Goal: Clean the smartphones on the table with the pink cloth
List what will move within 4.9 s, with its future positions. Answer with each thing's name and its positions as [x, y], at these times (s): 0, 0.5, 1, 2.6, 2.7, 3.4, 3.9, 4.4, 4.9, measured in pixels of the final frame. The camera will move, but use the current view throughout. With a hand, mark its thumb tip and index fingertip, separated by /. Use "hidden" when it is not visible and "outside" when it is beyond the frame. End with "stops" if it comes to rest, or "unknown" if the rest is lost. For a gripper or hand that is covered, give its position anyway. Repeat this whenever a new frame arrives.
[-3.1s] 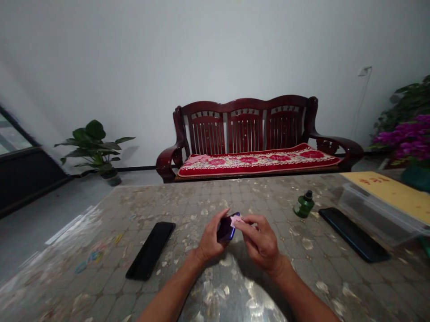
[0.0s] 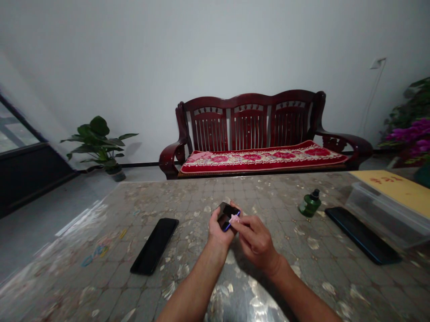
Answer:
purple-edged smartphone: [228, 216] [228, 217] [227, 217] hidden [244, 226] stops
small pink cloth: [234, 219] [233, 223] [242, 217] [257, 232] [257, 233] [249, 243] [245, 246] stops
right hand: [245, 229]/[231, 220] [243, 232]/[229, 224] [250, 224]/[241, 219] [254, 231]/[252, 229] [254, 231]/[252, 230] [248, 242]/[243, 241] [247, 247]/[240, 245] stops

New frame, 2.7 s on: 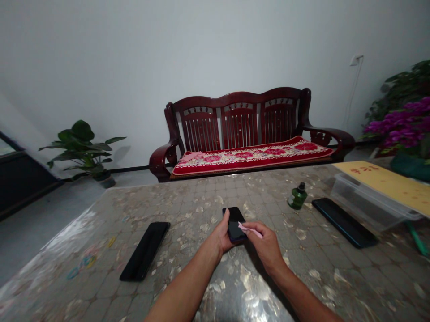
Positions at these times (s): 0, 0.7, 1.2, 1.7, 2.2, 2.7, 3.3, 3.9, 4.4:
small pink cloth: [246, 229] [239, 240] [236, 243] [237, 244] [239, 243] [237, 244] [247, 219] [235, 209] [231, 212]
left hand: [228, 209]/[243, 219] [234, 254]/[234, 228] [230, 252]/[234, 231] [230, 251]/[233, 234] [230, 251]/[230, 237] [232, 250]/[229, 238] [228, 253]/[230, 235] [231, 251]/[236, 248] [230, 251]/[236, 248]
right hand: [243, 228]/[241, 226] [238, 239]/[234, 238] [237, 244]/[230, 242] [238, 244]/[232, 243] [239, 243]/[233, 242] [240, 245]/[232, 245] [246, 218]/[243, 217] [236, 209]/[233, 211] [233, 211]/[231, 213]

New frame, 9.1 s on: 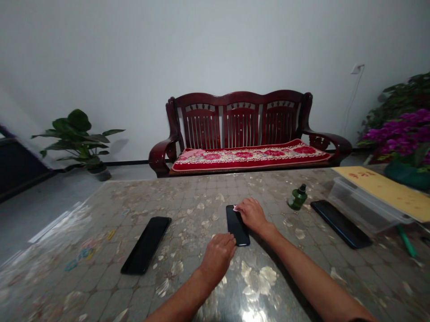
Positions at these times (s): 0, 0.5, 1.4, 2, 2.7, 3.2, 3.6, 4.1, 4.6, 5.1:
small pink cloth: [236, 208] [233, 212] [228, 213] [235, 210] [234, 210] [246, 207] [255, 210] [257, 209] [258, 210] [252, 210]
left hand: [234, 245]/[237, 242] [234, 243]/[237, 241] [234, 242]/[237, 241] [234, 243]/[237, 241] [234, 242]/[237, 241] [230, 242]/[236, 232] [224, 213]/[242, 206] [221, 217]/[239, 205] [219, 228]/[222, 209] [224, 236]/[223, 214]
right hand: [240, 210]/[235, 212] [237, 213]/[233, 215] [231, 211]/[227, 214] [239, 210]/[234, 213] [237, 213]/[233, 215] [245, 208]/[243, 207] [252, 206]/[251, 204] [256, 206]/[255, 203] [256, 206]/[255, 203] [252, 209]/[247, 208]

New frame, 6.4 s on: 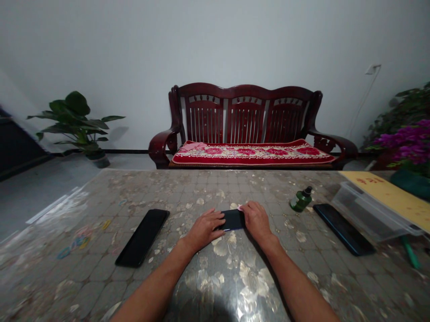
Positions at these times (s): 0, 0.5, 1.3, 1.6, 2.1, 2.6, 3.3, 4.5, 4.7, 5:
small pink cloth: [241, 208] [238, 210] [241, 213] [241, 213] [242, 215] [243, 219] [241, 224] [245, 215] [246, 208] [249, 213]
right hand: [242, 211]/[237, 211] [240, 212]/[235, 212] [244, 216]/[238, 215] [244, 217]/[238, 216] [244, 218]/[239, 218] [249, 221]/[242, 223] [248, 226]/[240, 229] [251, 217]/[243, 219] [253, 212]/[245, 211] [256, 214]/[248, 214]

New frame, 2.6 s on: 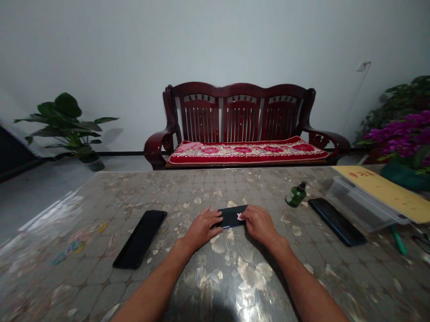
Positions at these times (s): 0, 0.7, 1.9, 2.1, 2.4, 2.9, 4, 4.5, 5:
purple-edged smartphone: [230, 216] [230, 216] [230, 216] [231, 217] [231, 217] [232, 216] [228, 214] [233, 217] [240, 226]
small pink cloth: [241, 216] [238, 221] [242, 212] [243, 206] [246, 210] [246, 209] [236, 210] [250, 202] [250, 198]
left hand: [220, 230]/[224, 221] [220, 230]/[224, 221] [221, 229]/[225, 220] [220, 230]/[224, 220] [220, 229]/[225, 220] [220, 229]/[224, 220] [222, 228]/[224, 214] [226, 237]/[225, 217] [232, 244]/[233, 232]
right hand: [246, 218]/[239, 221] [245, 222]/[237, 226] [248, 214]/[240, 216] [250, 209]/[242, 208] [252, 211]/[245, 211] [252, 212]/[245, 212] [243, 213]/[235, 212] [252, 203]/[246, 200] [249, 200]/[246, 196]

